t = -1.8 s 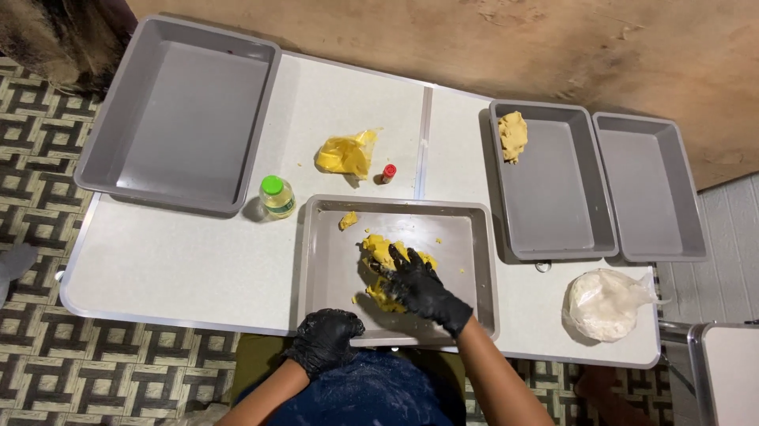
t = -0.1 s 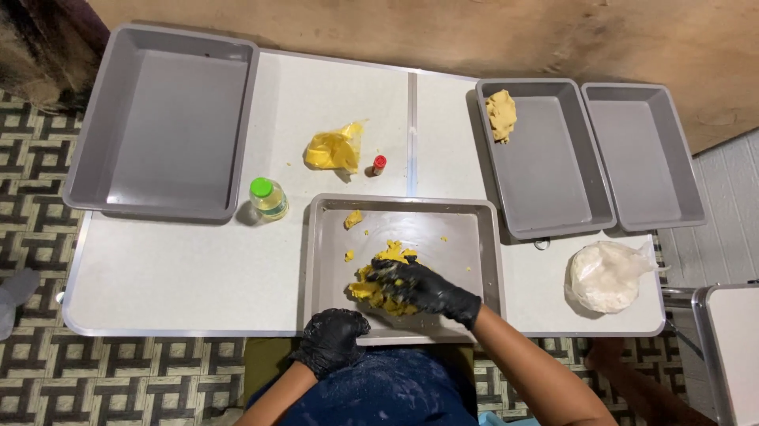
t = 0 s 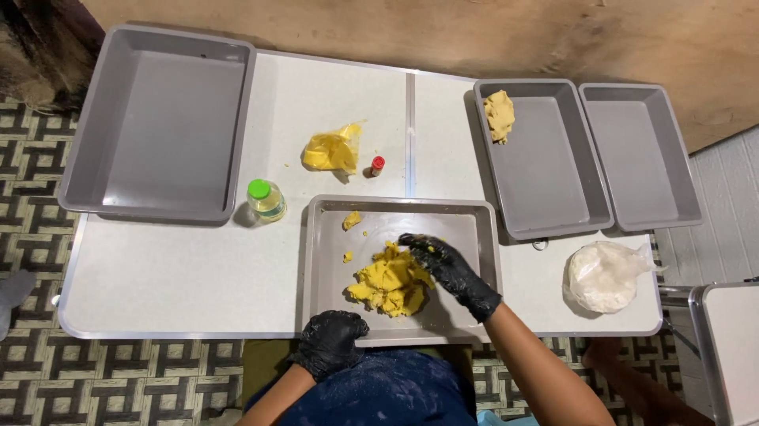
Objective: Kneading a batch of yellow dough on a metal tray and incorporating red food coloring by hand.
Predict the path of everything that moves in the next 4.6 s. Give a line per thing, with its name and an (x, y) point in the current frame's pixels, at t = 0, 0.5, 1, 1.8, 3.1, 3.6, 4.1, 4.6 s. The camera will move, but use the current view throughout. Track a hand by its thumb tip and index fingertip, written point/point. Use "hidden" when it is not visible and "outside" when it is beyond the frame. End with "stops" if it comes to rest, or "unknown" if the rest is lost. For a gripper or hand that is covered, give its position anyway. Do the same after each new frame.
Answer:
yellow dough: (390, 282) (372, 270) (387, 272) (384, 274) (394, 266) (389, 253) (407, 262) (401, 265)
right hand: (413, 258)/(400, 244) (378, 285)/(374, 251) (411, 229)/(409, 209) (403, 221)/(394, 207) (389, 299)/(376, 250) (395, 248)/(390, 221) (424, 261)/(401, 234) (449, 238)/(437, 222)

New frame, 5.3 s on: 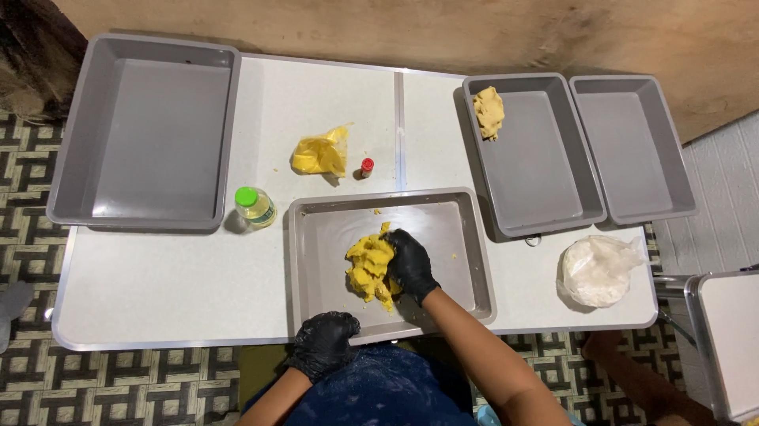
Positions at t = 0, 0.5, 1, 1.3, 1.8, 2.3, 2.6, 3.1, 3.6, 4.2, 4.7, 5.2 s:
yellow dough: (372, 266) (385, 274) (375, 274) (371, 286) (390, 266) (375, 277) (380, 274) (359, 269) (386, 229) (387, 259) (389, 251) (378, 249)
gray metal tray: (390, 266) (393, 271) (394, 269) (397, 268) (396, 268) (391, 264) (392, 268) (386, 267) (392, 271) (375, 267) stops
left hand: (354, 353)/(352, 340) (352, 349)/(355, 342) (355, 349)/(354, 340) (358, 340)/(358, 336) (352, 348)/(351, 342) (349, 346)/(349, 344) (350, 344)/(351, 342) (349, 342)/(348, 341) (347, 351)/(356, 341) (381, 341)/(376, 286) (396, 241)/(387, 235) (362, 240)/(360, 225)
right hand: (390, 256)/(387, 243) (412, 276)/(397, 249) (361, 260)/(357, 241) (354, 303)/(345, 262) (378, 228)/(375, 217) (384, 281)/(371, 262) (398, 304)/(399, 238) (357, 284)/(352, 248) (395, 228)/(390, 214) (444, 267)/(439, 255) (435, 254)/(435, 238) (387, 210)/(392, 213)

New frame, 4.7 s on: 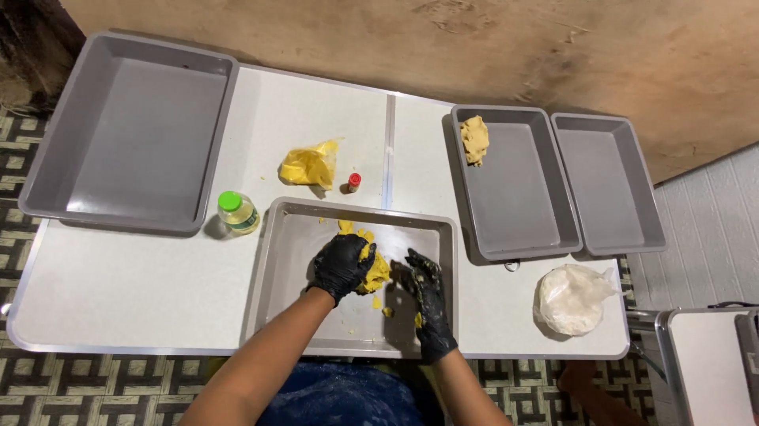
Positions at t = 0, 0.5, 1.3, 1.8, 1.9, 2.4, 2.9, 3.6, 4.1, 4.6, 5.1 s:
yellow dough: (368, 263) (356, 258) (326, 256) (336, 268) (332, 266) (320, 266) (348, 275) (347, 264) (351, 272) (360, 282) (355, 293)
gray metal tray: (353, 277) (353, 277) (353, 277) (353, 277) (353, 277) (341, 276) (345, 275) (336, 272) (340, 273) (361, 274) (361, 278)
left hand: (376, 253)/(368, 246) (341, 249)/(340, 234) (325, 292)/(314, 240) (309, 304)/(302, 263) (316, 318)/(311, 275) (310, 350)/(333, 340) (317, 353)/(332, 340) (321, 350)/(331, 332) (322, 353)/(331, 342) (334, 355)/(349, 338) (337, 360)/(346, 349)
right hand: (412, 267)/(414, 252) (368, 220)/(373, 223) (328, 253)/(334, 238) (372, 263)/(360, 238) (368, 279)/(355, 241) (297, 280)/(299, 233) (324, 270)/(312, 262) (349, 288)/(359, 298) (361, 297)/(353, 288) (358, 238)/(363, 238) (337, 282)/(337, 254)

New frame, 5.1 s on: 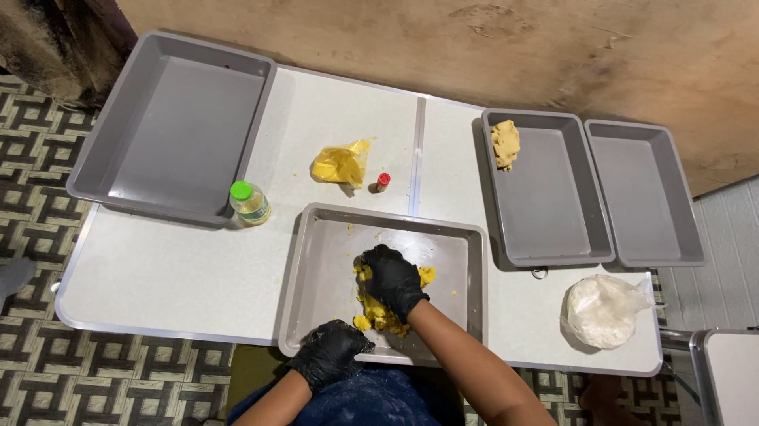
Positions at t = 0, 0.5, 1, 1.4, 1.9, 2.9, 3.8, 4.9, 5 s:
yellow dough: (382, 297) (386, 299) (379, 294) (396, 288) (395, 284) (392, 286) (392, 280) (374, 299) (372, 298)
right hand: (364, 285)/(365, 257) (394, 287)/(400, 260) (370, 300)/(368, 275) (401, 241)/(399, 222) (422, 279)/(430, 226) (423, 284)/(405, 256) (395, 236)/(396, 217) (374, 319)/(363, 280) (377, 316)/(364, 276)

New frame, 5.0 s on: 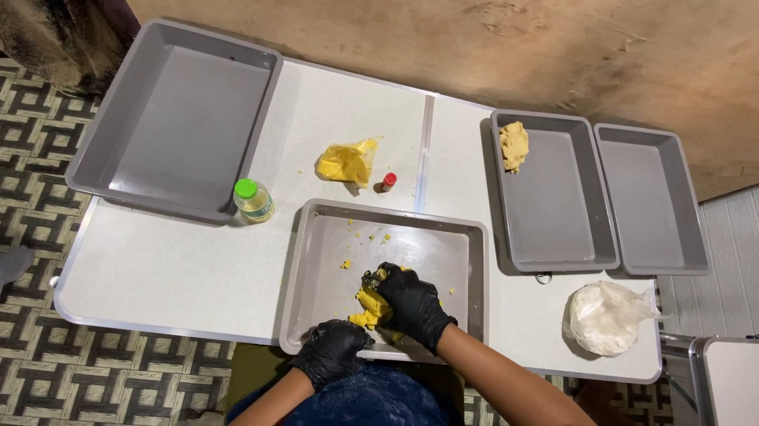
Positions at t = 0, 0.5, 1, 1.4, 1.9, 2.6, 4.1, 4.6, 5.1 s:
yellow dough: (377, 302) (402, 285) (398, 290) (392, 282) (387, 255) (380, 256) (385, 275) (388, 272) (381, 278)
left hand: (358, 358)/(361, 354) (358, 355)/(371, 344) (357, 356)/(371, 343) (358, 360)/(370, 348) (360, 363)/(372, 350) (357, 356)/(363, 352) (357, 349)/(368, 339) stops
right hand: (381, 319)/(369, 279) (403, 231)/(401, 221) (410, 304)/(402, 259) (387, 313)/(378, 261) (389, 234)/(394, 220) (381, 301)/(384, 265) (403, 298)/(394, 279) (413, 280)/(396, 271) (371, 298)/(371, 241)

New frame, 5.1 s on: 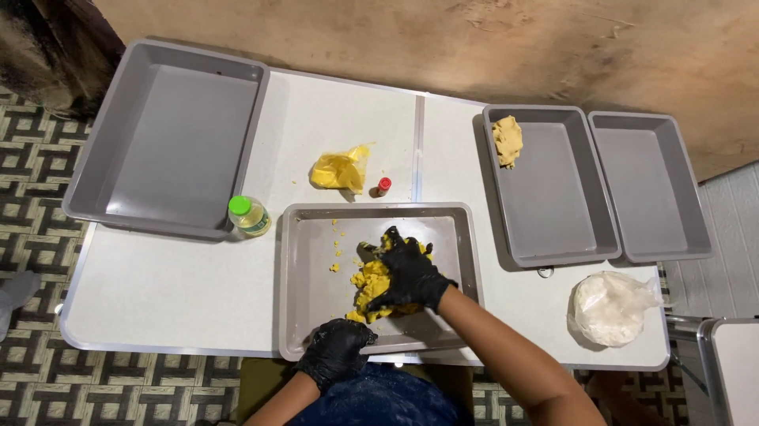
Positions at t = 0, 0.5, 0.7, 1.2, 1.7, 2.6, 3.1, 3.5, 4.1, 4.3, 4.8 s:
yellow dough: (379, 284) (381, 273) (393, 275) (394, 290) (393, 293) (390, 300) (389, 301) (389, 301) (389, 301) (381, 295) (362, 309)
gray metal tray: (379, 278) (377, 278) (384, 280) (392, 290) (392, 285) (386, 292) (383, 304) (383, 304) (383, 293) (382, 282) (388, 280)
left hand: (362, 356)/(376, 343) (362, 355)/(374, 342) (364, 355)/(377, 340) (365, 364)/(375, 357) (367, 365)/(380, 352) (370, 373)/(377, 355) (457, 386)/(461, 355) (455, 410)/(474, 413) (355, 360)/(351, 323) (351, 353)/(339, 328) (350, 356)/(338, 334)
right hand: (370, 304)/(368, 246) (365, 239)/(366, 218) (381, 245)/(377, 221) (400, 291)/(393, 261) (373, 266)/(367, 241) (442, 311)/(421, 285) (501, 288)/(484, 255) (551, 301)/(518, 258) (415, 273)/(425, 251) (388, 266)/(402, 246) (359, 314)/(366, 280)

